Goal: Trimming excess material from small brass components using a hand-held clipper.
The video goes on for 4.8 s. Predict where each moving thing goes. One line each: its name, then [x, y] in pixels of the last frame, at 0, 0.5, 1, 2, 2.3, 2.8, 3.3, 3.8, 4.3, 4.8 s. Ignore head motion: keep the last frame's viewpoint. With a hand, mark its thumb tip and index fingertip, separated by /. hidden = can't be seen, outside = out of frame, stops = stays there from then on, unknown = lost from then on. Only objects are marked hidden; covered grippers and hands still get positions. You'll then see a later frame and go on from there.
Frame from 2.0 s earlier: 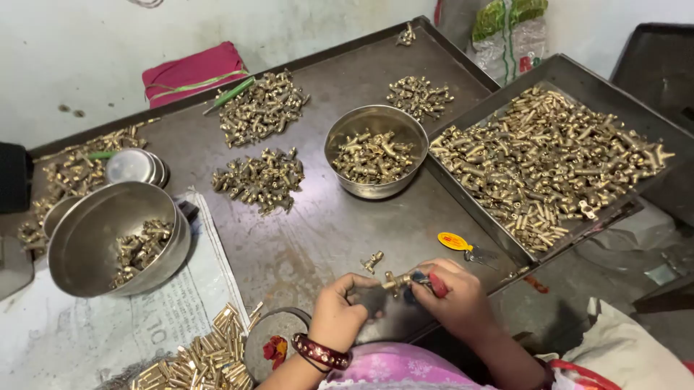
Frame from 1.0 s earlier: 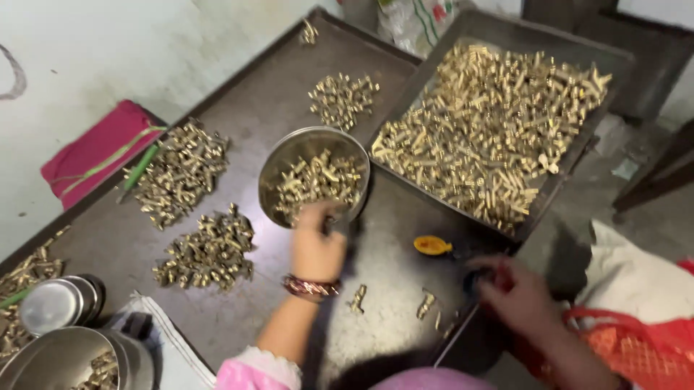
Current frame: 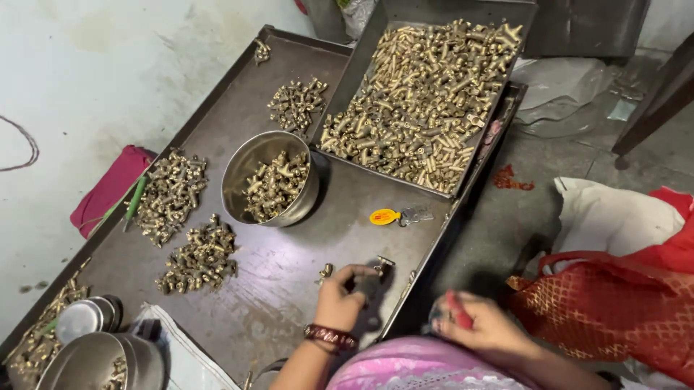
red-handled clipper pliers: [452, 312] [377, 297] [382, 266] [374, 269] [383, 270] [407, 248] [441, 220] [479, 288] [447, 272] [363, 286]
stubby dark grey hand tool: [369, 282] [341, 311] [319, 285] [329, 301] [333, 293] [245, 181] [375, 290] [370, 294] [365, 298] [342, 301]
small brass tee fitting: [365, 266] [365, 266] [357, 271] [341, 279] [345, 278] hidden hidden hidden hidden hidden
short brass pin: [385, 261] [352, 292] [328, 267] hidden hidden hidden hidden hidden hidden hidden
short brass pin: [404, 294] hidden hidden hidden hidden hidden hidden hidden [378, 285] [327, 277]
left hand: [367, 288]/[373, 273] [345, 302]/[354, 306] [320, 286]/[321, 264] [334, 298]/[334, 289] [335, 286]/[334, 277] [239, 180]/[230, 165] [379, 286]/[383, 272] [391, 293]/[398, 282] [362, 306]/[382, 279] [345, 293]/[354, 295]
right hand: [441, 326]/[435, 311] [368, 309]/[360, 295] [384, 273]/[396, 263] [362, 279]/[353, 264] [367, 282]/[361, 273] [391, 254]/[390, 247] [427, 230]/[426, 215] [465, 293]/[465, 277] [436, 276]/[436, 280] [360, 298]/[351, 278]

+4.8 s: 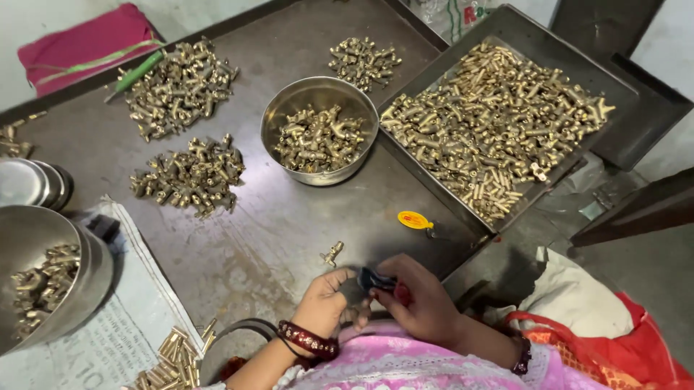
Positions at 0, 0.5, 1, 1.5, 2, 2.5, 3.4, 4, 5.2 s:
red-handled clipper pliers: [388, 286] [373, 255] [358, 253] [381, 270] [456, 289] [456, 281] [477, 244] [454, 239] [486, 241]
stubby dark grey hand tool: [352, 290] [270, 244] [306, 279] [331, 278] [295, 160] [273, 300] [265, 306] [264, 309] [265, 315]
small brass tee fitting: [332, 255] [332, 255] [327, 263] [350, 273] hidden hidden hidden hidden hidden
short brass pin: [338, 259] [289, 231] hidden hidden hidden hidden hidden hidden hidden
left hand: [359, 284]/[366, 289] [277, 240]/[284, 238] [308, 285]/[315, 268] [330, 289]/[341, 268] [296, 168]/[296, 144] [273, 307]/[281, 290] [264, 317]/[273, 291] [263, 319]/[272, 294] [269, 319]/[278, 299]
right hand: [379, 296]/[381, 274] [377, 260]/[372, 243] [343, 266]/[339, 253] [364, 287]/[366, 272] [443, 292]/[440, 285] [443, 289]/[452, 271] [481, 264]/[480, 240] [467, 253]/[472, 253] [510, 262]/[510, 254]

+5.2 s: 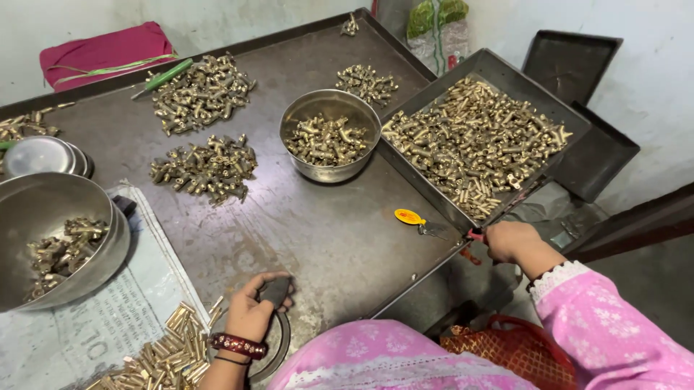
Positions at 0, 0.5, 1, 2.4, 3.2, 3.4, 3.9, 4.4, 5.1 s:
red-handled clipper pliers: [476, 236] [487, 237] [475, 236] [407, 256] [416, 263] [422, 268] stops
stubby dark grey hand tool: [274, 291] [277, 294] [277, 293] [277, 291] [314, 163] [315, 156] [317, 140] [317, 139] [324, 155]
left hand: [277, 296]/[287, 277] [282, 296]/[290, 279] [282, 295]/[289, 280] [282, 290]/[290, 277] [313, 165]/[320, 152] [320, 145]/[319, 146] [313, 140]/[315, 132] [316, 136]/[326, 136] [320, 155]/[327, 148]
right hand: [497, 254]/[497, 248] [501, 251]/[501, 245] [486, 248]/[492, 245] [422, 271]/[427, 261] [432, 267]/[430, 265] [434, 276]/[429, 267] stops

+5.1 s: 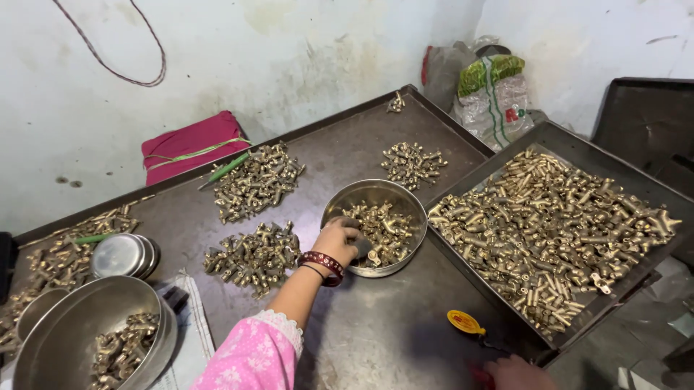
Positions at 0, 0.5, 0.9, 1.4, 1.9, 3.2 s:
red-handled clipper pliers: [481, 376] [492, 379] [499, 384] stops
stubby dark grey hand tool: [359, 246] [318, 231] [337, 235] hidden hidden [347, 249]
left hand: [355, 246]/[362, 238] [318, 229]/[321, 220] [331, 237]/[340, 224] [340, 244]/[347, 227] [343, 245]/[349, 242] [344, 254]/[353, 241]
right hand: [493, 382]/[489, 370] [501, 383]/[499, 374] [507, 387]/[496, 375] [506, 389]/[503, 381] stops

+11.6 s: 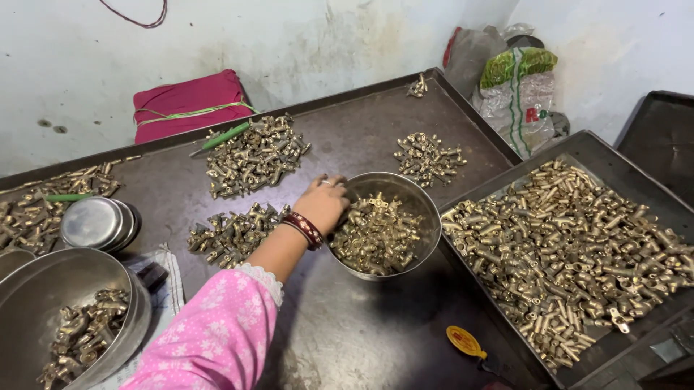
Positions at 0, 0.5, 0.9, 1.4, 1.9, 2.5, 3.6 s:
stubby dark grey hand tool: hidden [301, 248] [359, 370] outside outside outside outside
flanged brass fitting: hidden [316, 258] [354, 355] [383, 389] outside outside [354, 383]
left hand: [340, 206]/[343, 205] [305, 238]/[319, 239] [367, 372]/[369, 346] outside/[390, 384] outside outside outside/[365, 374]

